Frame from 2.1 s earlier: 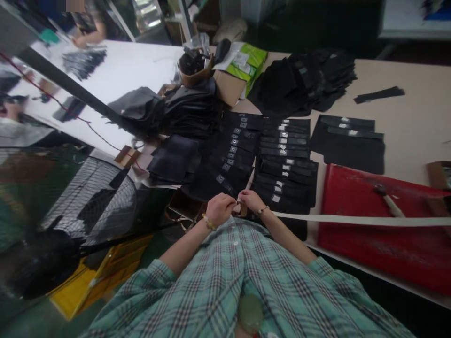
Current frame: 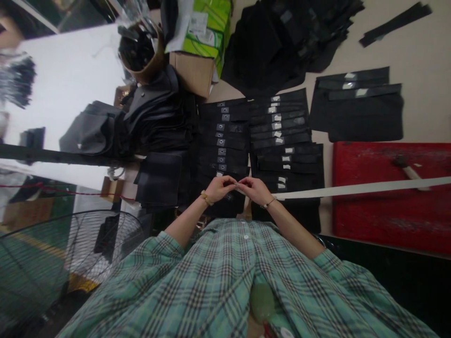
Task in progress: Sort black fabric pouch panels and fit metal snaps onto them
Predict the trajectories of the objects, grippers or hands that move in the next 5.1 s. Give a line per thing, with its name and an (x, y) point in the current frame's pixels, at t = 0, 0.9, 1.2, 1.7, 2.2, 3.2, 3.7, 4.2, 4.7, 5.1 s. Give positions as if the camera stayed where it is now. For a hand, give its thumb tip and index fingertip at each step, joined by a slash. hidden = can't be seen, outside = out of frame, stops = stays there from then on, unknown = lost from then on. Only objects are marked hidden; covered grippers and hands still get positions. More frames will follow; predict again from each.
long white double-sided tape strip: (342, 191) (344, 189) (345, 188) (339, 184) (341, 180) (349, 182) (342, 176) (346, 179) (349, 172) (345, 168)
left hand: (236, 186)/(237, 185) (221, 166)/(217, 163) (243, 183)/(243, 180) (239, 180)/(239, 182) (241, 181)/(241, 181) (244, 175)/(244, 173) (241, 171)/(241, 171) (224, 152)/(222, 153) (247, 170)/(249, 165) (245, 165)/(246, 167)
right hand: (237, 185)/(238, 186) (242, 181)/(244, 184) (240, 179)/(244, 184) (242, 178)/(241, 182) (243, 178)/(242, 181) (244, 172)/(248, 178) (243, 168)/(243, 173) (251, 167)/(249, 167) (246, 164)/(250, 170) (249, 160)/(248, 166)

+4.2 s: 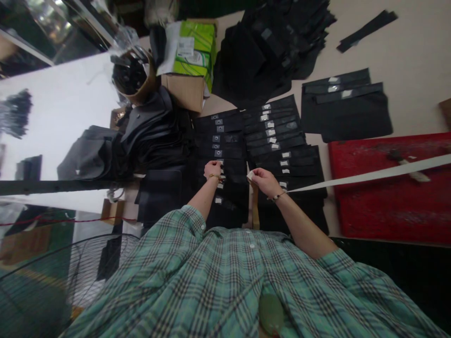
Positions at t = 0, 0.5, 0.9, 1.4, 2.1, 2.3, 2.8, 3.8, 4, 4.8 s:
long white double-sided tape strip: (345, 180) (348, 174) (343, 170) (351, 171) (353, 167) (348, 165) (342, 171) (353, 160) (350, 161) (349, 160)
left hand: (222, 163)/(220, 163) (247, 180)/(248, 175) (245, 175)/(245, 176) (219, 152)/(216, 153) (248, 171)/(250, 169) (249, 170)/(250, 170) (216, 147)/(215, 147) (251, 167)/(252, 167) (250, 166)/(250, 165) unknown
right hand: (250, 176)/(248, 176) (246, 174)/(250, 179) (248, 170)/(247, 175) (252, 171)/(251, 172) (251, 169)/(250, 172) (253, 165)/(252, 171) (256, 169)/(255, 170) (253, 166)/(253, 164) (252, 165)/(251, 167) (260, 165)/(259, 163)

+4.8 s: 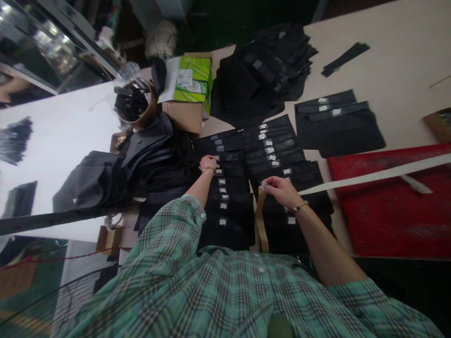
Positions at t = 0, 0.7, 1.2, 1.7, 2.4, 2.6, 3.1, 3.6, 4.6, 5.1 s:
long white double-sided tape strip: (352, 181) (364, 178) (361, 180) (383, 176) (378, 180) (372, 178) (371, 183) (386, 170) (375, 189) (365, 199)
right hand: (263, 186)/(261, 184) (261, 183)/(262, 188) (271, 173)/(269, 177) (275, 183)/(275, 184) (271, 184)/(271, 187) (271, 182)/(271, 187) (286, 169)/(286, 173) (283, 175)/(289, 183) (296, 178)/(294, 184) (297, 191)/(295, 198)

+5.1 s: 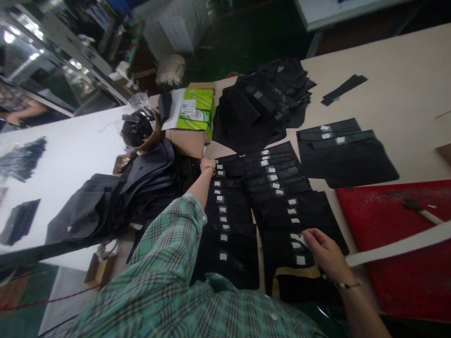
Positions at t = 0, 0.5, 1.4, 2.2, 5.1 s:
long white double-sided tape strip: (384, 252) (379, 248) (398, 273) outside hidden
right hand: (303, 231)/(301, 238) (298, 232)/(298, 239) (310, 255)/(307, 258) (351, 300)/(340, 295) outside

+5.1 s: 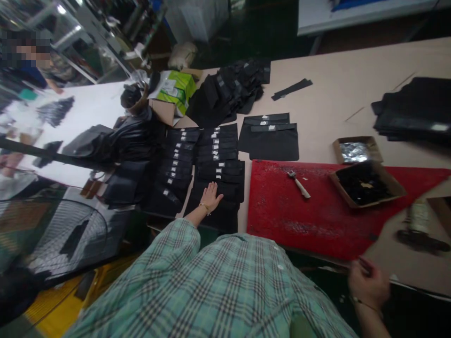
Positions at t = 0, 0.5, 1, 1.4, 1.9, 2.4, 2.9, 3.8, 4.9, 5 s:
left hand: (221, 195)/(216, 184) (213, 195)/(211, 189) (212, 194)/(212, 192) (215, 200)/(218, 188) (212, 201)/(213, 196) (211, 195)/(214, 185) (213, 190)/(216, 186) (215, 175)/(217, 169) (212, 163)/(213, 159) (212, 164)/(214, 161)
right hand: (358, 259)/(357, 247) (212, 195)/(216, 188) (217, 198)/(219, 195) (221, 195)/(220, 194) (218, 192)/(220, 191) (234, 189)/(234, 185) (227, 178)/(228, 175) (231, 166)/(232, 163) (217, 152)/(219, 154) (218, 152)/(219, 154)

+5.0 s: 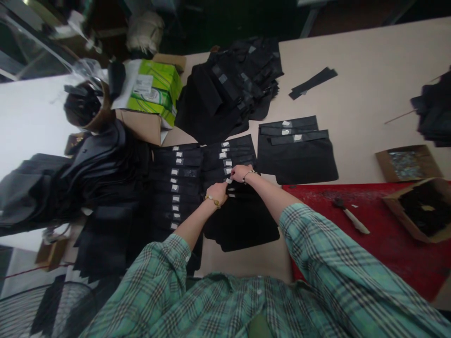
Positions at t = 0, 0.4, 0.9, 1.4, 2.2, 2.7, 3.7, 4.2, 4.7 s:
bunch of black fabric pouch panels: (238, 202) (238, 205) (240, 198) (239, 190) (236, 185) (238, 175) (238, 183) (252, 211) (288, 283)
left hand: (227, 196)/(227, 190) (229, 204)/(231, 196) (228, 191)/(228, 179) (227, 181)/(226, 172) (223, 173)/(224, 158) (223, 162)/(224, 150) (223, 167)/(223, 157) unknown
right hand: (230, 178)/(231, 178) (226, 181)/(231, 176) (289, 188)/(290, 183) (284, 184)/(283, 179) (269, 153)/(268, 152) (304, 210)/(303, 209) (282, 185)/(279, 184) unknown

